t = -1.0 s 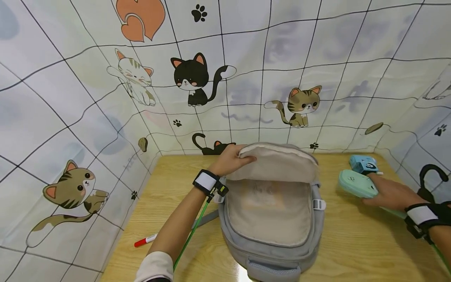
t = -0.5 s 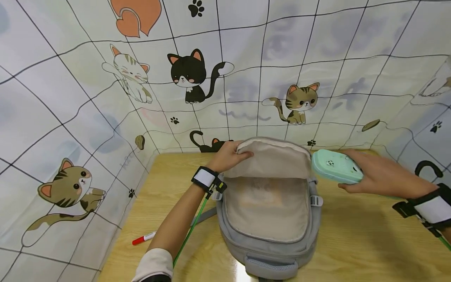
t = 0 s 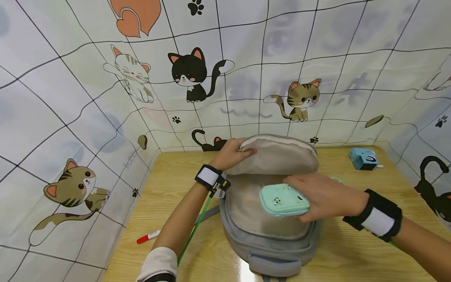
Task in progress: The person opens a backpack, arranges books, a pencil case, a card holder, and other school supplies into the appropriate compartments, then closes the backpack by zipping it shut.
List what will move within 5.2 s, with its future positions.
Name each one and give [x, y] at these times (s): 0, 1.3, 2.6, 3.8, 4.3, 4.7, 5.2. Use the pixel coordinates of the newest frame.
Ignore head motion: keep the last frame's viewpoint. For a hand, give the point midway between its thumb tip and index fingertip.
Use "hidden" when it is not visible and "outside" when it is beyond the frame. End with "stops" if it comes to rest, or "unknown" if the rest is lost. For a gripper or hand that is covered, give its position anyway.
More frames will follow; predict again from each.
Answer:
mint green pencil case: [288, 200] [269, 183] hidden hidden hidden hidden hidden
blue pencil sharpener: [364, 159] [364, 159] [364, 159] [364, 159] [355, 157] [355, 157] [344, 139]
right hand: [292, 200] [265, 195] [266, 191] [353, 150] [357, 154] [355, 154] [338, 137]

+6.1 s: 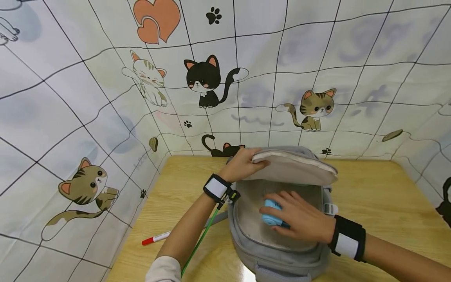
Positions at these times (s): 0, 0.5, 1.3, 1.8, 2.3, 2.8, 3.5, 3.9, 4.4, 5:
blue pencil sharpener: [273, 214] [273, 200] [273, 191] [270, 190] [278, 191] stops
red and white marker: [158, 237] [158, 237] [158, 237] [158, 237] [158, 237] [168, 233] [180, 228] [184, 213] [269, 208] [302, 221]
left hand: [273, 161] [273, 163] [271, 165] [270, 166] [272, 169] [233, 185] [187, 232] [192, 217] [272, 213] [302, 222]
right hand: [269, 221] [269, 208] [274, 213] [273, 209] [293, 164] stops

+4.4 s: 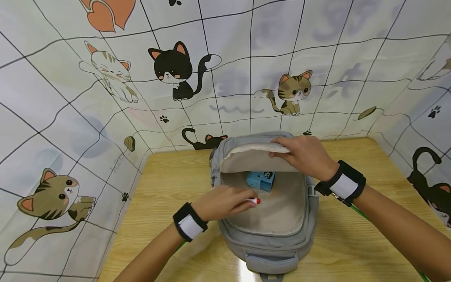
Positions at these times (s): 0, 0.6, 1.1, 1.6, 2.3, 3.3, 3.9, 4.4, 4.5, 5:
red and white marker: [251, 201] [285, 208] [284, 214] [279, 211] [268, 214] hidden hidden hidden hidden hidden
left hand: [256, 204] [286, 208] [284, 212] [282, 213] [220, 165] [225, 174] [223, 180] [223, 189] [223, 190] [223, 198]
right hand: [274, 151] [275, 152] [274, 153] [274, 155] [276, 183] [227, 160] [226, 163] [226, 163] unknown

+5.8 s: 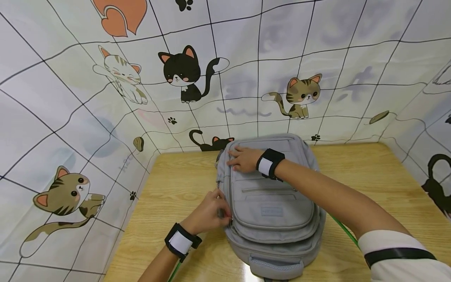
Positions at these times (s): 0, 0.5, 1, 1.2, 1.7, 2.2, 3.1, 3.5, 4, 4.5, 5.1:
left hand: [232, 220] [241, 234] [255, 246] [255, 243] [241, 189] [244, 195] stops
right hand: [232, 166] [232, 166] [233, 167] [233, 167] [245, 223] [248, 236] [243, 230] [245, 234] [245, 229] [262, 246] [278, 250]

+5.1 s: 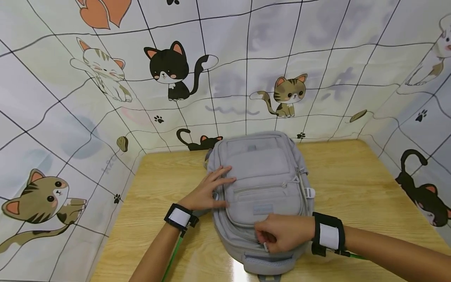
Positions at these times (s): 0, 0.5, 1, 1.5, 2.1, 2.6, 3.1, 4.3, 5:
left hand: [235, 191] [240, 145] [238, 149] [226, 162] [251, 152] [236, 162] [225, 177] [314, 196] [311, 186]
right hand: [269, 246] [277, 228] [282, 231] [296, 224] [290, 217] [291, 197] [285, 177] [316, 192] [313, 210]

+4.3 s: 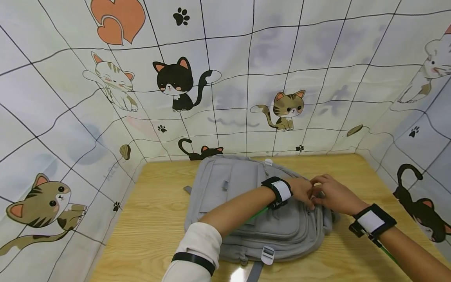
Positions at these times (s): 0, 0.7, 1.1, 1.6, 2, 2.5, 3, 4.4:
left hand: [312, 206] [309, 196] [305, 183] [301, 174] [297, 170] [289, 164] [285, 163] [257, 154]
right hand: [314, 202] [312, 220] [310, 222] [305, 196] [305, 193] [305, 192] [296, 179] [302, 179]

